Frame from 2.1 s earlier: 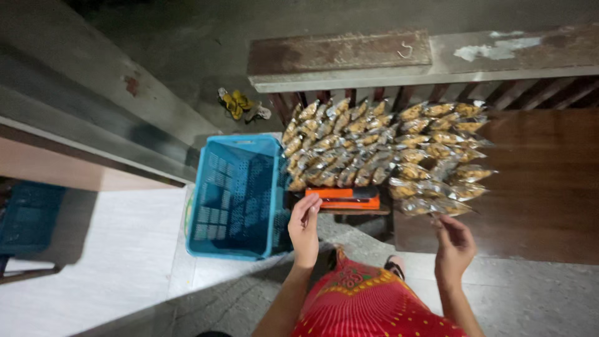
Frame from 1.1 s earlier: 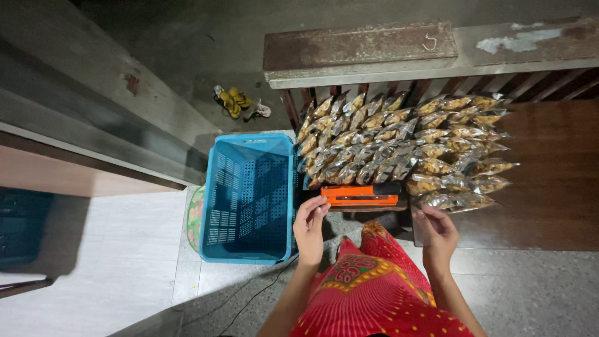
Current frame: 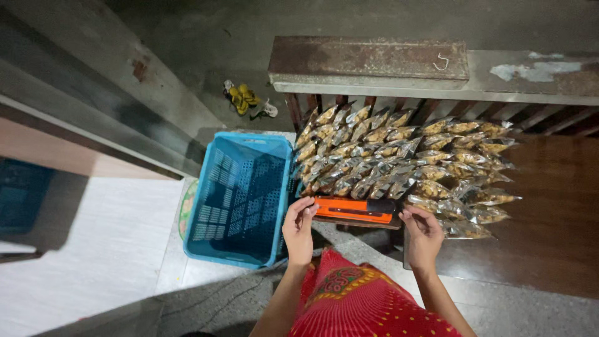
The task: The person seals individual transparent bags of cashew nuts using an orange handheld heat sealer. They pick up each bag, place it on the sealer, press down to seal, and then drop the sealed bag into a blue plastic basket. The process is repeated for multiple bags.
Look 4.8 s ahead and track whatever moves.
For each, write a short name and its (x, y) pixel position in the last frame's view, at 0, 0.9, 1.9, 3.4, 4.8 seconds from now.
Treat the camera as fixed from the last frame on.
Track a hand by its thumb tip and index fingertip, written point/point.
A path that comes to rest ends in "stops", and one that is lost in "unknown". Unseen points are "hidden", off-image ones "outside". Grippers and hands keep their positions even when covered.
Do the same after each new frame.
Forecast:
left hand: (307, 210)/(308, 200) (333, 226)/(333, 218) (320, 243)/(323, 238) (303, 175)/(306, 165) (321, 224)/(331, 218)
right hand: (407, 215)/(411, 209) (417, 229)/(421, 224) (400, 255)/(404, 252) (383, 184)/(388, 179) (409, 229)/(411, 224)

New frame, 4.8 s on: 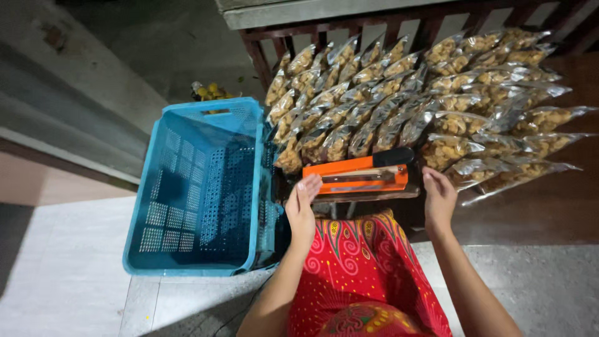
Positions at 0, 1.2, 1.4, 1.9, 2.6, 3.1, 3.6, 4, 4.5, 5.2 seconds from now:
left hand: (299, 185)/(313, 176) (318, 186)/(319, 180) (313, 189)/(316, 181) (311, 195)/(316, 182) (309, 191)/(314, 180) (308, 191)/(311, 178) (312, 188)/(316, 174) (346, 199)/(364, 173) (351, 204)/(369, 174) (351, 205)/(368, 175)
right hand: (426, 176)/(426, 169) (408, 167)/(408, 163) (408, 169)/(408, 165) (405, 170)/(404, 166) (402, 168)/(404, 167) (400, 167)/(402, 167) (406, 167)/(401, 171) (405, 169)/(400, 170) (404, 179)/(401, 176) (406, 181)/(404, 176)

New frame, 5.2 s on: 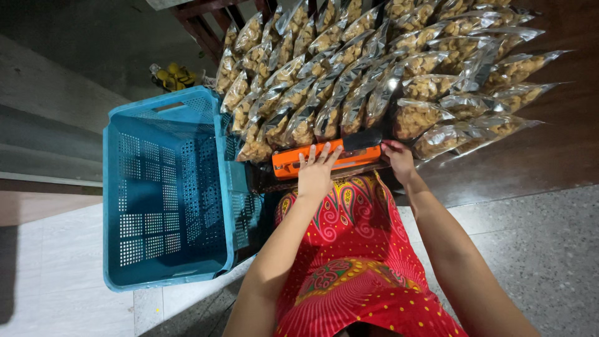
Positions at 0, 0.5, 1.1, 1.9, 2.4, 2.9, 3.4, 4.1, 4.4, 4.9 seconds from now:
left hand: (325, 178)/(339, 145) (325, 179)/(338, 145) (325, 176)/(338, 144) (278, 178)/(275, 160) stops
right hand: (383, 144)/(381, 139) (386, 146)/(383, 139) (389, 138)/(386, 133) (379, 125)/(378, 123) (379, 131)/(386, 130) stops

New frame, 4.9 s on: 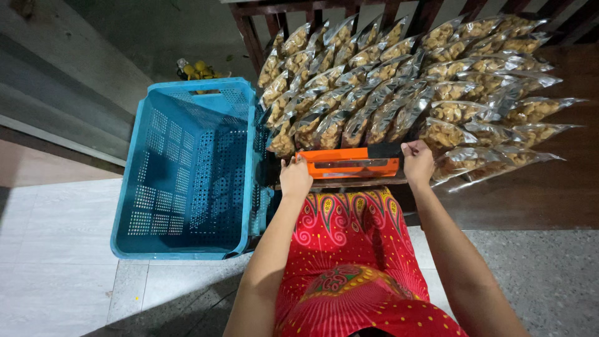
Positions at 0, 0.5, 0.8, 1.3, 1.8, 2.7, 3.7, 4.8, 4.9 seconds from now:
clear bag of cashew nuts: (459, 162) (459, 162) (459, 162) (459, 162) (459, 162) (459, 162) (459, 162) (406, 196) (394, 200)
left hand: (302, 170)/(301, 156) (302, 170)/(304, 157) (308, 184)/(301, 157) (325, 182)/(321, 156) (337, 177)/(338, 167) (337, 170)/(341, 168) (325, 169)/(330, 168) (371, 211)/(362, 179) (375, 222)/(366, 183)
right hand: (404, 144)/(410, 145) (410, 133)/(411, 130) (381, 168)/(390, 144) (390, 176)/(391, 152) (388, 181)/(390, 156) (389, 181)/(390, 157) (397, 178)/(391, 156) (445, 185)/(441, 174) (433, 182)/(433, 170)

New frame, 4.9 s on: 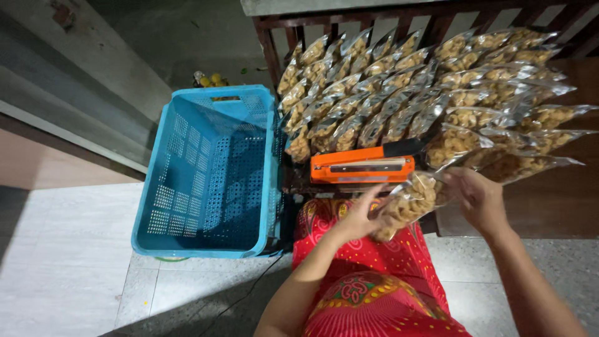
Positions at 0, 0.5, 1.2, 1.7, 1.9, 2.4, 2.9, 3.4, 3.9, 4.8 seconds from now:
clear bag of cashew nuts: (409, 203) (383, 222) (372, 208) (371, 197) (371, 197) (369, 198) (372, 198) stops
left hand: (391, 221)/(382, 185) (372, 229)/(372, 217) (369, 204)/(365, 208) (369, 192)/(364, 195) (368, 191)/(362, 193) (367, 191)/(360, 194) (370, 191)/(361, 191) (370, 184)/(364, 191) stops
right hand: (449, 181)/(448, 170) (400, 188)/(399, 178) (415, 170)/(414, 163) (416, 142)/(419, 146) (414, 144)/(415, 146) (415, 148)/(417, 152) (418, 150)/(420, 154) stops

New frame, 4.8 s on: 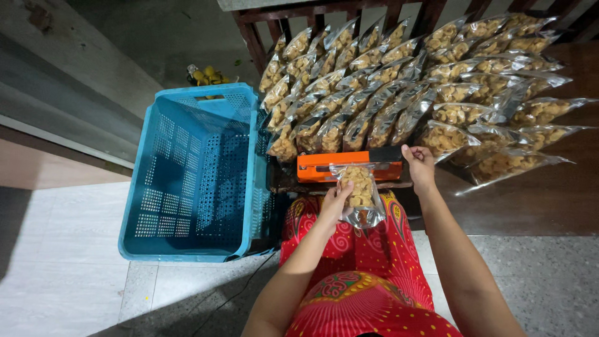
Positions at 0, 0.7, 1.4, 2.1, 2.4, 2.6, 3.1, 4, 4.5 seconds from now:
clear bag of cashew nuts: (358, 194) (356, 195) (355, 194) (355, 197) (355, 198) (356, 198) (355, 209) (236, 207) (149, 154)
left hand: (351, 183)/(347, 190) (352, 186)/(345, 190) (352, 188)/(347, 194) (353, 193)/(347, 194) (353, 193)/(346, 195) (353, 194)/(347, 196) (352, 210)/(347, 205) (250, 234)/(236, 201) (182, 162)/(154, 148)
right hand: (405, 147)/(409, 150) (406, 146)/(410, 154) (416, 156)/(414, 148) (405, 163)/(405, 153) (406, 164)/(404, 155) (410, 163)/(408, 157) (401, 193)/(392, 193) (293, 192)/(285, 158) (189, 146)/(167, 138)

